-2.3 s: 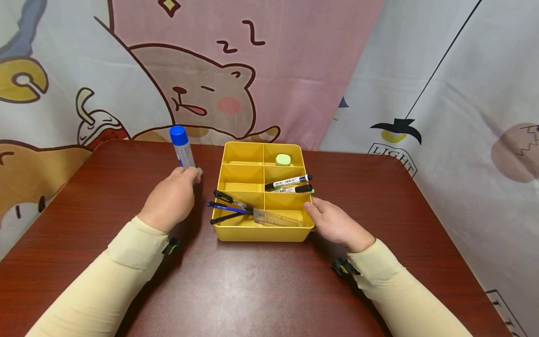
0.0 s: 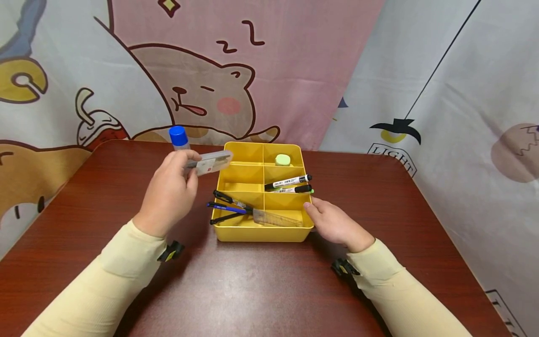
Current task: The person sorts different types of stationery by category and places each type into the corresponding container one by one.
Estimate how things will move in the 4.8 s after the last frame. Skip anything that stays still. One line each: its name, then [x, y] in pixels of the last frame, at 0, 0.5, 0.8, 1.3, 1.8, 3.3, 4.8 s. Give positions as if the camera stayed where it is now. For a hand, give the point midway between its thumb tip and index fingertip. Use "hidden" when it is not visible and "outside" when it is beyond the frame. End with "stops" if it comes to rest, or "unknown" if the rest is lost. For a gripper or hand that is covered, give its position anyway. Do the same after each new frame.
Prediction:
clear plastic compass case: [210, 163] [219, 171] [221, 176] [225, 180] [227, 181] [237, 182] [236, 182]
left hand: [199, 164] [208, 168] [212, 170] [216, 176] [219, 179] [228, 179] [218, 166]

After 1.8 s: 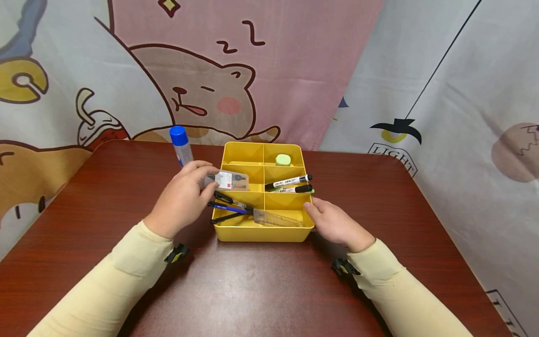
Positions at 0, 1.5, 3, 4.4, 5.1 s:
left hand: [219, 179] [228, 180] [218, 166] [191, 132] [191, 134]

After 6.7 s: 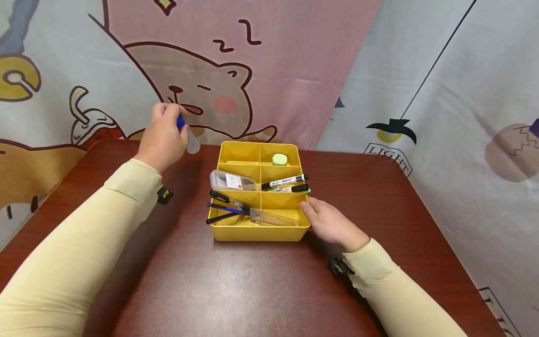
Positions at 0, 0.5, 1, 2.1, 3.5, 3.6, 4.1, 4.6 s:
clear glue bottle with blue cap: [187, 134] [201, 126] [213, 130] [228, 145] [229, 152] stops
left hand: [187, 119] [198, 112] [214, 118] [230, 134] [234, 144] [234, 144] [234, 146] [237, 148]

